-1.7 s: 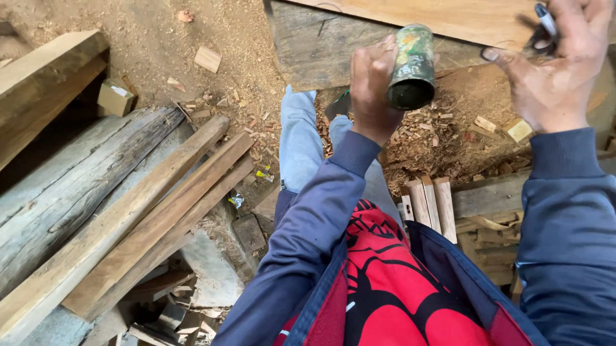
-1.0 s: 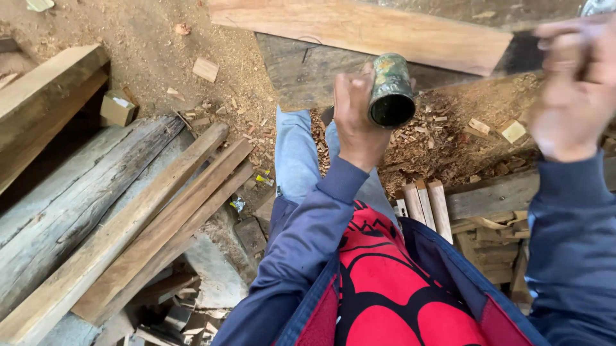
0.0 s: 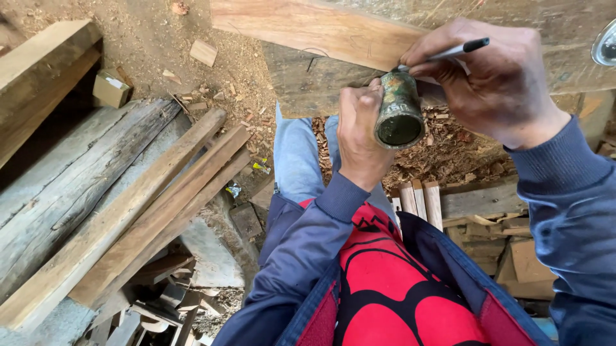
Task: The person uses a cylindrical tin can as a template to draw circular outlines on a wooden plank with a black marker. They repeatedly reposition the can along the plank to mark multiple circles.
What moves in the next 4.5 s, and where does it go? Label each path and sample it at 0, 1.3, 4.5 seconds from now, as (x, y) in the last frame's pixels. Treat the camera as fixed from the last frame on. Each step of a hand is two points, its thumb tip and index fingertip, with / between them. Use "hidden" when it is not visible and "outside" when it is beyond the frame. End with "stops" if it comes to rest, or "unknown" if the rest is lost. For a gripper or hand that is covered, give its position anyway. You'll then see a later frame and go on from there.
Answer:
green cylindrical tin can: (398, 110) (402, 109) (257, 133)
black-tipped marker pen: (445, 54) (528, 102) hidden
left hand: (390, 104)/(380, 95) (420, 107)/(385, 90) (284, 128)/(241, 114)
right hand: (457, 64)/(414, 61) (501, 127)/(490, 94) (434, 33)/(484, 20)

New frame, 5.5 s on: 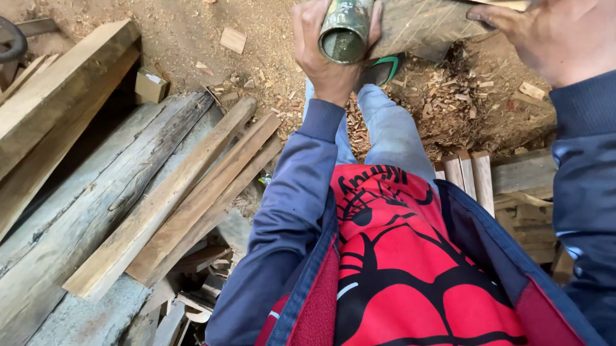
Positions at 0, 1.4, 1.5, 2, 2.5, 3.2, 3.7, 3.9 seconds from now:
green cylindrical tin can: (346, 29) (347, 23) (347, 23) (352, 22) (341, 24) (350, 14) stops
yellowish wooden plank: (501, 4) outside outside outside outside stops
left hand: (377, 5)/outside (372, 11)/(323, 1) (372, 12)/(323, 3) (376, 12)/(328, 2) (366, 7)/(318, 2) (350, 24)/outside (350, 21)/outside (361, 16)/outside
right hand: (539, 16)/(477, 1) (526, 4)/outside outside outside outside outside outside outside

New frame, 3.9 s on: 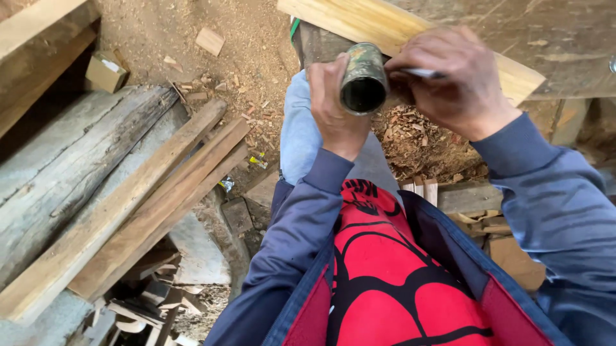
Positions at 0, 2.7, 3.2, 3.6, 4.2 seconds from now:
green cylindrical tin can: (364, 79) (433, 107) stops
black-tipped marker pen: (419, 72) (550, 98) (548, 105) (548, 101) (562, 98)
yellowish wooden plank: (402, 34) (483, 83) (473, 82) (472, 76) (396, 35)
left hand: (368, 77)/(343, 58) (427, 97)/(415, 91) stops
right hand: (407, 65)/(392, 66) (485, 93)/(533, 95) (487, 113)/(529, 74) (486, 109)/(528, 75) (599, 89)/(599, 78)

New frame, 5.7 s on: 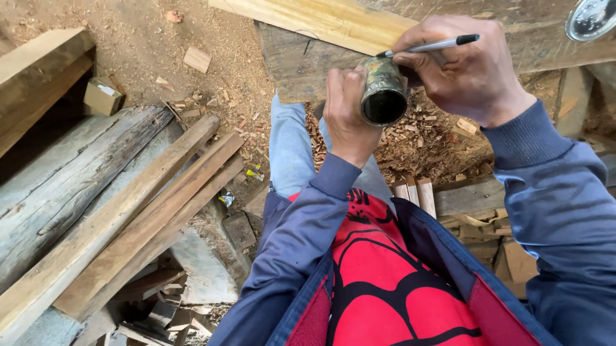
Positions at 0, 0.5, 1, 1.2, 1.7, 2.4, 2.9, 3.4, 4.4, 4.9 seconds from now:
green cylindrical tin can: (384, 90) (384, 91) (383, 90) (383, 89) (381, 90) (531, 226) (504, 263) (501, 264) (381, 147) (272, 99)
black-tipped marker pen: (428, 46) (445, 66) (447, 41) (433, 38) (501, 125) (576, 221) (528, 270) (527, 270) (420, 157) (292, 109)
yellowish wooden plank: (342, 23) (342, 23) (342, 23) (342, 23) (342, 23) (365, 31) outside outside outside hidden
left hand: (374, 86)/(362, 74) (377, 89)/(364, 74) (373, 87)/(362, 75) (371, 86)/(360, 75) (402, 82)/(366, 77) (415, 118)/(433, 43) outside outside (246, 12)/outside (298, 112)/(260, 74)
right hand: (410, 43)/(399, 52) (419, 61)/(416, 63) (411, 47)/(414, 49) (399, 43)/(405, 47) outside/(560, 10) (503, 232)/(548, 214) (499, 262)/(504, 260) (496, 260)/(507, 258) (361, 161)/(401, 123) (265, 136)/(281, 77)

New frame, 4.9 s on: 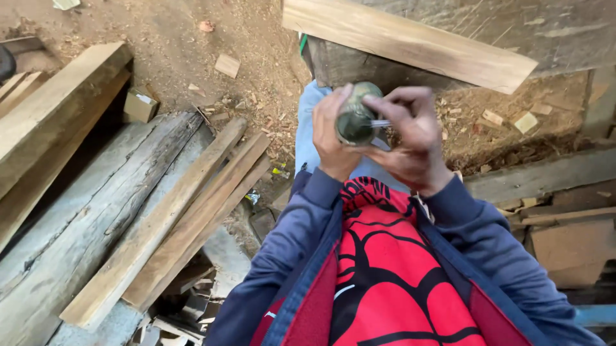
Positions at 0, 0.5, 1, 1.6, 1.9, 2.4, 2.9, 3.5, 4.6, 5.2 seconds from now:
green cylindrical tin can: (359, 114) (362, 82) (362, 81) (361, 83) (362, 84) (362, 84) (362, 82) (362, 79) (389, 117) (424, 102)
black-tipped marker pen: (379, 123) (533, 98) (527, 105) (519, 100) (515, 102) (532, 91) (477, 45) (396, 32) (602, 78) (545, 93)
left hand: (379, 124)/(348, 94) (381, 76)/(350, 60) (382, 72)/(350, 58) (364, 80)/(344, 62) (365, 81)/(346, 61) (363, 81)/(345, 61) (364, 82)/(346, 57) (366, 81)/(346, 54) (396, 113)/(380, 94) (437, 99)/(416, 85)
right hand: (352, 146)/(374, 98) (482, 104)/(513, 75) (477, 113)/(508, 84) (482, 107)/(501, 79) (479, 109)/(498, 81) (515, 96)/(502, 78) (438, 51)/(440, 36) (374, 31)/(374, 38) (586, 76)/(572, 66) (513, 84)/(536, 107)

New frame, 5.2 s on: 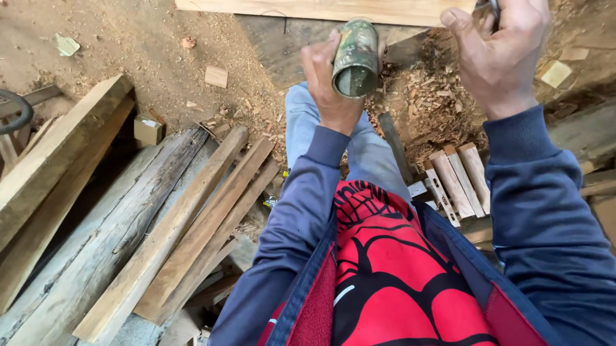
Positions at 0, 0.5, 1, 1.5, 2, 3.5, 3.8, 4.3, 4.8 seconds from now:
black-tipped marker pen: (495, 10) (495, 13) (491, 6) outside outside outside outside outside (431, 2)
pale tan wooden plank: (325, 7) (326, 9) (325, 8) (361, 2) (352, 4) outside stops
left hand: (375, 52)/(335, 39) (383, 46)/(337, 37) (380, 48)/(333, 40) (362, 54)/(337, 44) (347, 59)/(334, 44) (365, 58)/(330, 36) (367, 68)/(332, 33) (352, 55)/(333, 34) (366, 58)/(335, 33)
right hand: (448, 7)/(490, 32) (445, 9)/(491, 37) (442, 9)/(478, 14) (424, 24)/outside (420, 23)/outside outside outside outside (401, 5)/(400, 11)

